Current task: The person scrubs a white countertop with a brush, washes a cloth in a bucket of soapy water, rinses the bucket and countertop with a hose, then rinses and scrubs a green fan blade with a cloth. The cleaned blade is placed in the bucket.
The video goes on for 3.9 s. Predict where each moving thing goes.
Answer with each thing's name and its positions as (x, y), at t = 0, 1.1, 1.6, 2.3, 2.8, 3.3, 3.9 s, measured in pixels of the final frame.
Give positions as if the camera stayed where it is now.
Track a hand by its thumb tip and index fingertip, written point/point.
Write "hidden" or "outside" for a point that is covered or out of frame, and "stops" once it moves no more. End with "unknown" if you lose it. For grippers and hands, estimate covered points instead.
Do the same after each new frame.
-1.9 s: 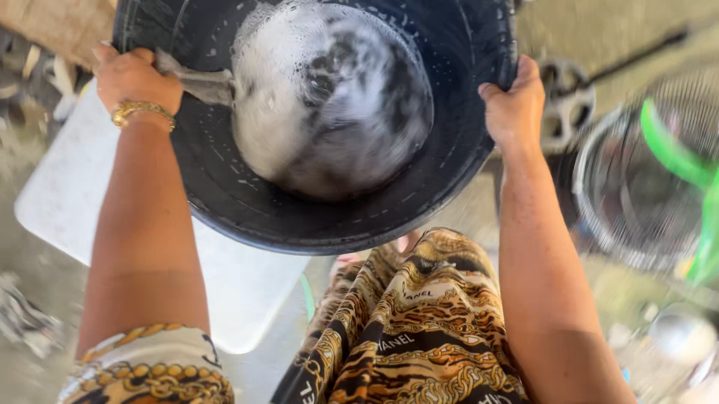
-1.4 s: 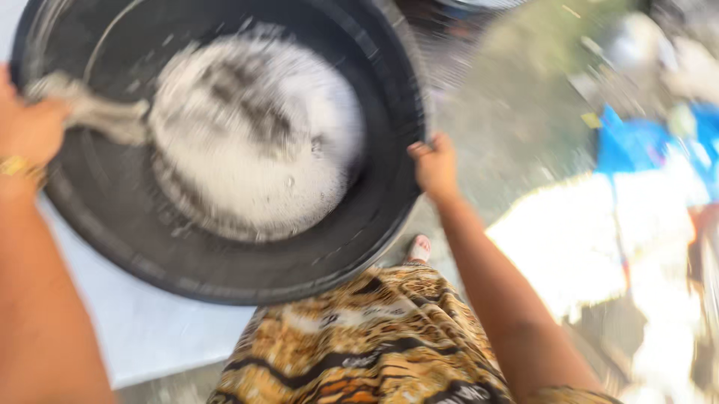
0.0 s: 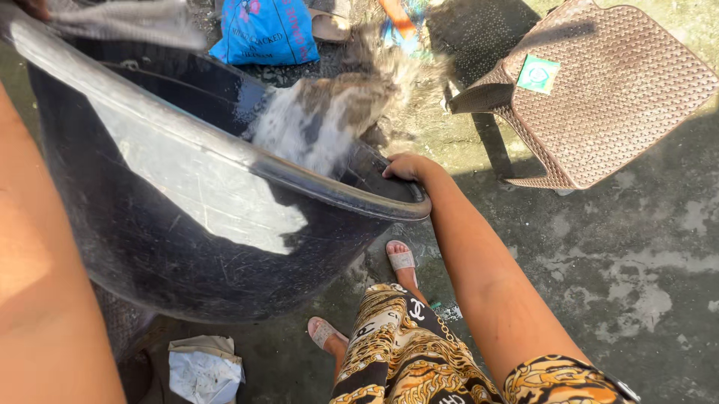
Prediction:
large black plastic basin: (219, 180) (267, 158) (257, 221) (168, 277) outside outside outside
grey mesh cloth: (124, 22) (165, 64) (97, 239) outside outside outside outside
left hand: (88, 38)/(72, 14) (93, 96)/(64, 74) (68, 233)/(77, 194) outside outside outside outside
right hand: (388, 177)/(388, 168) (400, 192)/(399, 182) (387, 226)/(395, 221) (307, 239)/(310, 230) outside outside outside

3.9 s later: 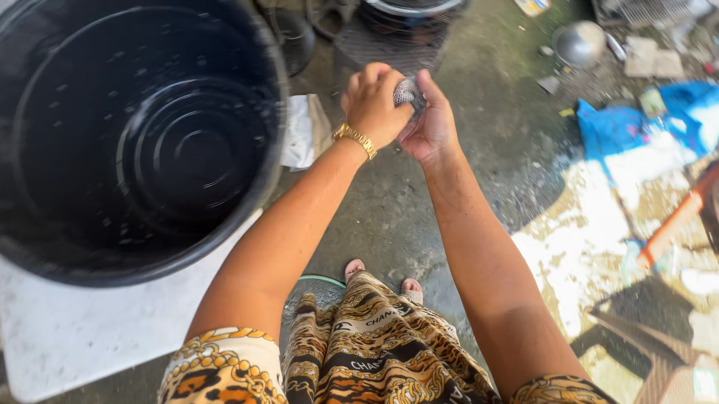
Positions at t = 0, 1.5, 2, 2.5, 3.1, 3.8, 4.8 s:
large black plastic basin: (135, 135) (135, 135) (148, 115) (159, 97) (275, 55) stops
grey mesh cloth: (408, 95) (561, 113) (362, 101) (150, 89) (150, 89) (150, 89) hidden
white plastic tap handle: hidden hidden hidden outside outside outside (66, 165)
left hand: (403, 112)/(399, 85) (410, 120)/(402, 104) unknown
right hand: (425, 80)/(397, 83) (572, 101)/(564, 104) unknown

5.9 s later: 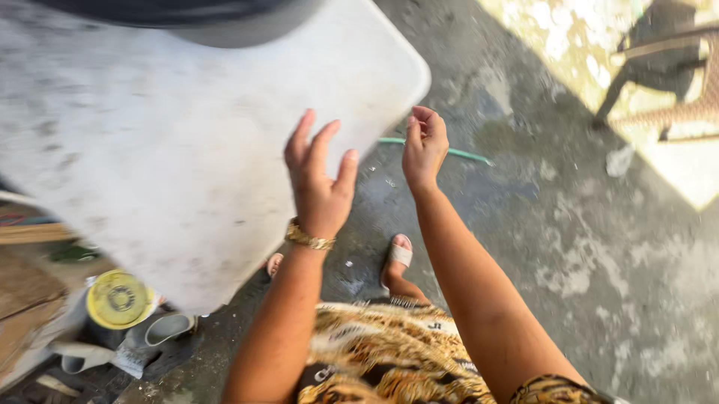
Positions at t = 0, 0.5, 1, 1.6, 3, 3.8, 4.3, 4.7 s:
green garden hose: (455, 153) (455, 153) (469, 163) (455, 103) (42, 43) (29, 162) outside outside
left hand: (349, 154)/(334, 126) (461, 158)/(462, 148) (440, 210)/(439, 202) (431, 158)/(431, 130) outside outside outside outside
right hand: (409, 119)/(413, 110) (498, 185)/(503, 186) (506, 197)/(518, 202) (428, 146)/(463, 127) (158, 134)/(108, 65) outside outside outside

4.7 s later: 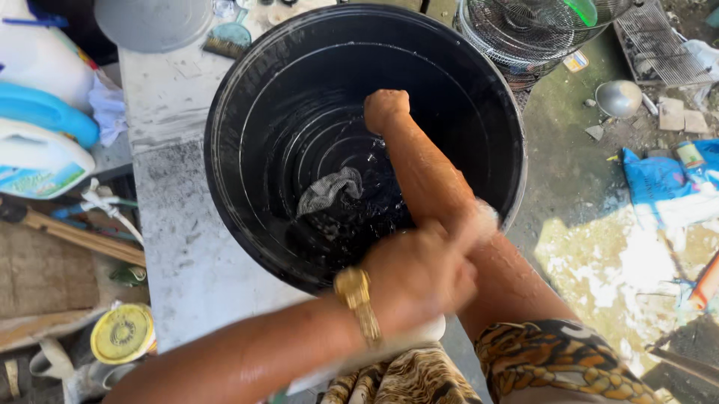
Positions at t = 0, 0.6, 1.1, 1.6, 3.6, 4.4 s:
large black plastic basin: (364, 151) (364, 151) (364, 151) (364, 151) hidden (462, 128)
grey mesh cloth: (329, 191) (329, 191) (329, 191) (329, 191) (329, 191) (416, 187)
green garden hose: (269, 370) (295, 331) (322, 158) (347, 251) (456, 280) (443, 184)
left hand: (458, 267)/(460, 228) (446, 209)/(418, 151) (305, 73)/(320, 92) (336, 67)/(346, 82) unknown
right hand: (375, 112)/(375, 110) (374, 112)/(372, 110) (324, 143)/(334, 132) (320, 163)/(335, 122) (438, 170)/(448, 153) (435, 186)/(445, 188)

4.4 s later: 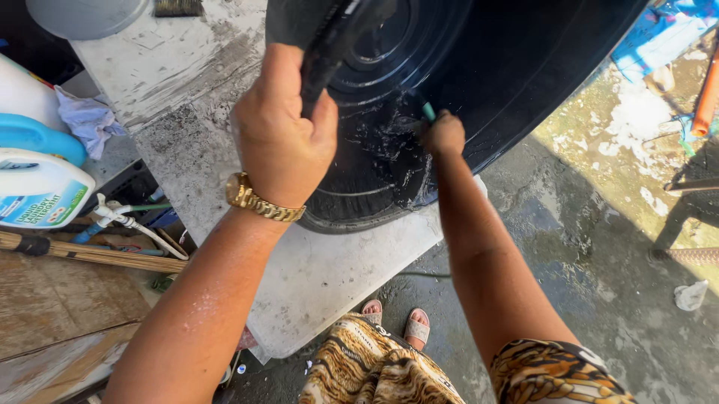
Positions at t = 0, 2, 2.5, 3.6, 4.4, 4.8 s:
large black plastic basin: (433, 84) (213, 182) (302, 171) stops
grey mesh cloth: (402, 137) (421, 198) (421, 198) (381, 119) (341, 130) (328, 144)
green garden hose: (431, 118) (446, 188) (467, 248) (393, 159) (372, 172) (355, 180)
left hand: (325, 85)/(308, 64) (125, 244)/(62, 227) (442, 198)/(422, 180) (393, 191)/(387, 165) (389, 196)/(370, 180) (387, 206)/(367, 205)
right hand: (423, 124)/(435, 121) (413, 129)/(416, 159) (414, 148)/(405, 166) (386, 145)/(370, 113) (371, 157)/(339, 155) (339, 167)/(314, 166)

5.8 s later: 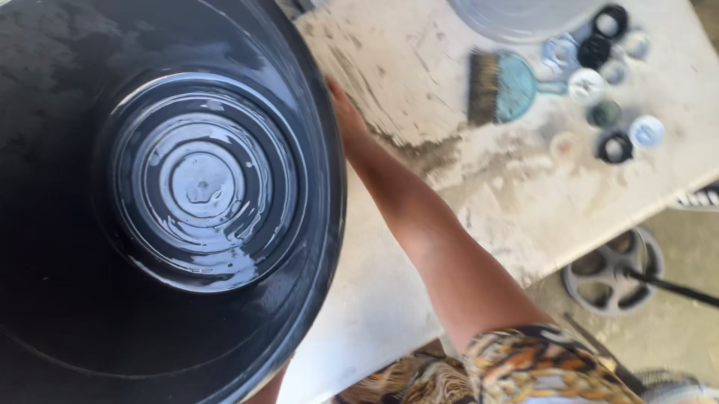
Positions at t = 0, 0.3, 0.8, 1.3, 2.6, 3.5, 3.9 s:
grey mesh cloth: hidden hidden hidden hidden (320, 77) (448, 224) (374, 172)
green garden hose: hidden hidden hidden (284, 151) (317, 195) (393, 281) (334, 297)
left hand: (286, 272)/(278, 259) (282, 265)/(274, 255) (286, 236)/(276, 217) (279, 209)/(273, 178) (300, 246)/(308, 205) (356, 307)/(381, 281) (305, 343)/(317, 306)
right hand: (298, 133)/(291, 94) (280, 111)/(269, 82) (254, 59)/(242, 32) (249, 60)/(247, 22) (303, 115)/(329, 76) (422, 222)/(451, 200) (367, 176)/(383, 146)

